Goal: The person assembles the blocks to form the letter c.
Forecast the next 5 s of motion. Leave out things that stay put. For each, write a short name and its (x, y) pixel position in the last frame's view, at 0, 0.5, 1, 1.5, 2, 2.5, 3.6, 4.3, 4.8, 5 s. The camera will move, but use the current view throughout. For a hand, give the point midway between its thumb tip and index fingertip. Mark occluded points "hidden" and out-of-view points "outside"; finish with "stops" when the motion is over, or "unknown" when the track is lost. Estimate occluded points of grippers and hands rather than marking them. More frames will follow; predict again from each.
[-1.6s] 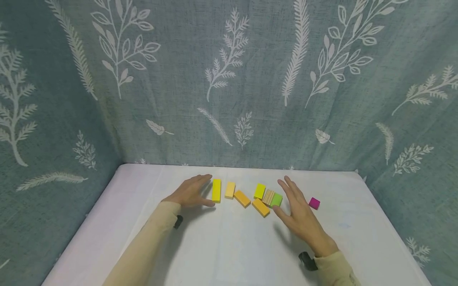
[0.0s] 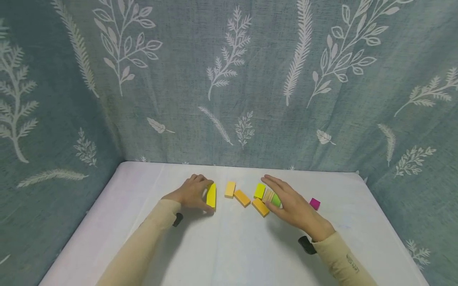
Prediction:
long yellow block: (211, 195) (207, 214) (203, 230) (201, 235) stops
orange rectangular block: (243, 198) (243, 198) (243, 198) (241, 199) (242, 201) (240, 205) (237, 208) (228, 201) (218, 204) (216, 204)
left hand: (209, 196) (205, 215) (200, 229) (199, 233) (194, 229) (195, 232) stops
right hand: (257, 191) (248, 193) (237, 195) (235, 196) (235, 199) (234, 204) (230, 209) (223, 202) (212, 205) (209, 206)

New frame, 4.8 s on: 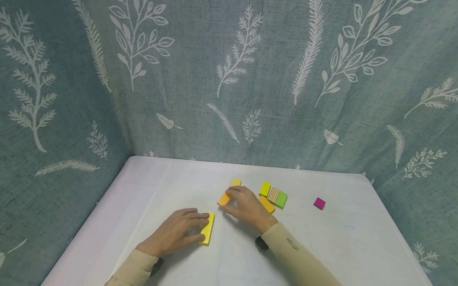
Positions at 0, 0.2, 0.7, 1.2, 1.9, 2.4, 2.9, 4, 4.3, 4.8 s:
right hand: (218, 200) (215, 201) (212, 202) (213, 202) (213, 203) (213, 204) (213, 204) (232, 194) (240, 190) (244, 185)

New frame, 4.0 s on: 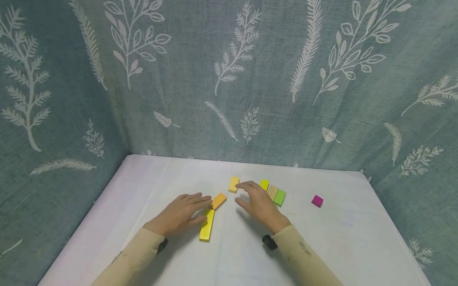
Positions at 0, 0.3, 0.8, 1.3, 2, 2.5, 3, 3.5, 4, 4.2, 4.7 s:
pale orange rectangular block: (233, 184) (233, 184) (233, 184) (233, 184) (233, 184) (233, 184) (234, 184) (235, 185) (238, 185) (239, 187) (237, 193)
right hand: (230, 193) (238, 188) (242, 183) (236, 178) (229, 179) (228, 181) (227, 184) (228, 185) (231, 186) (232, 188) (230, 194)

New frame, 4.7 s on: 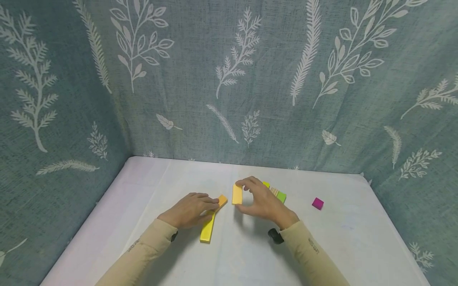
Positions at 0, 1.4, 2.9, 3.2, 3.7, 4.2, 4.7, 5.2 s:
pale orange rectangular block: (238, 194) (217, 256) (212, 258) stops
right hand: (230, 196) (210, 255) (210, 259) (209, 257) (209, 257) (209, 257) (216, 240) (237, 216)

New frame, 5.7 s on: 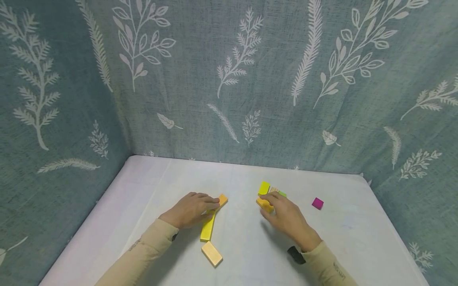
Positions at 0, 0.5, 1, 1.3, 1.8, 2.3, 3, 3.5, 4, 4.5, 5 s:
orange rectangular block: (264, 204) (264, 204) (264, 204) (263, 204) (261, 205) (260, 207) (260, 207) (258, 202) (251, 192) (242, 192) (239, 192)
right hand: (254, 204) (256, 202) (257, 205) (258, 206) (257, 206) (256, 209) (257, 208) (254, 202) (248, 193) (239, 193) (235, 193)

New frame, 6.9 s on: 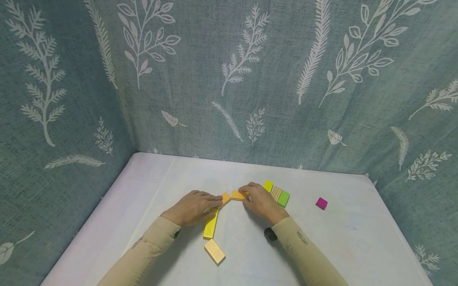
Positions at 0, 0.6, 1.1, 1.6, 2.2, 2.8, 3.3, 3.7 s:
short yellow block: (268, 186) (268, 186) (268, 186) (265, 190) (261, 188) (259, 190) stops
right hand: (235, 196) (236, 193) (247, 186) (256, 187) stops

